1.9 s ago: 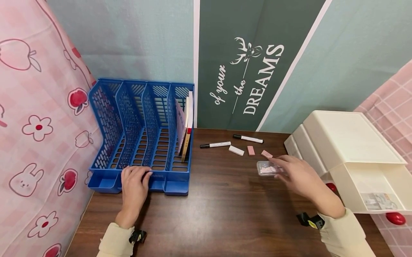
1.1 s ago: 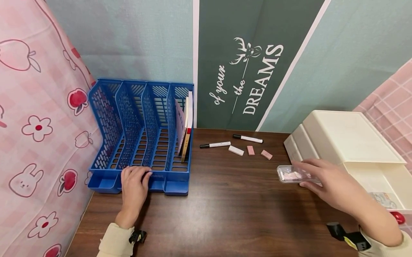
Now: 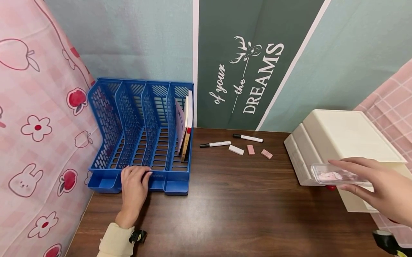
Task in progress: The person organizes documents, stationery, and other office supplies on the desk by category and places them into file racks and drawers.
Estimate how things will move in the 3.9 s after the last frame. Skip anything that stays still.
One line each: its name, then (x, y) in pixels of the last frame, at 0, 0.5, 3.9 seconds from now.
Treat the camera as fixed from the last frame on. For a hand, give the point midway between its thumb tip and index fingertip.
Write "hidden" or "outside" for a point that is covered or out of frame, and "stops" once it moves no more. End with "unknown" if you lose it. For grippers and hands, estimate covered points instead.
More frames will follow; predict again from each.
clear plastic case with pink contents: (340, 175) (363, 176) (363, 182)
right hand: (340, 178) (361, 180) (366, 184)

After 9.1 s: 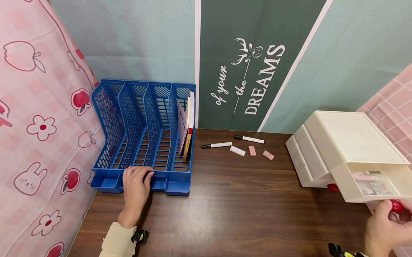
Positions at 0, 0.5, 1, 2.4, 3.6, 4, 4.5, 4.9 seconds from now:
cream top drawer with red knob: (377, 186) (375, 180) (373, 175) (370, 170) stops
right hand: (407, 202) (400, 191) (392, 182) (384, 170) (369, 178) (362, 178) stops

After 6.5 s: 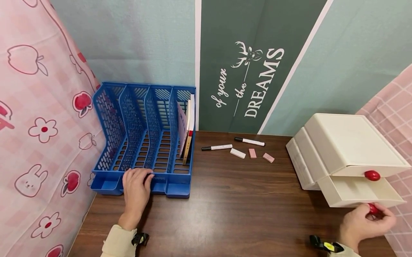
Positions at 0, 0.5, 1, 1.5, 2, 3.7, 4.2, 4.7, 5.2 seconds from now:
cream middle drawer with red knob: (360, 192) (363, 195) (363, 198) (364, 199) (364, 201) stops
right hand: (383, 210) (387, 216) (392, 222) (395, 226) (398, 231) (404, 237) unknown

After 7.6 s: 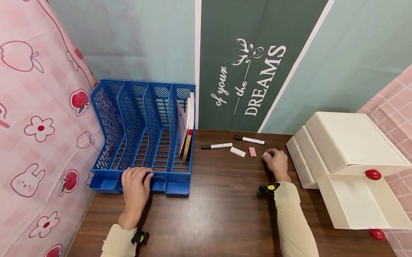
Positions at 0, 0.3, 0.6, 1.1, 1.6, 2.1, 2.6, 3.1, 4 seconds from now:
pink eraser: (267, 155) (267, 155) (267, 155) (266, 157) (269, 158) (275, 161) (281, 163) (291, 167) (332, 181)
right hand: (271, 154) (270, 155) (270, 155) (270, 157) (273, 157) (279, 161) (285, 165) (295, 168) (333, 185)

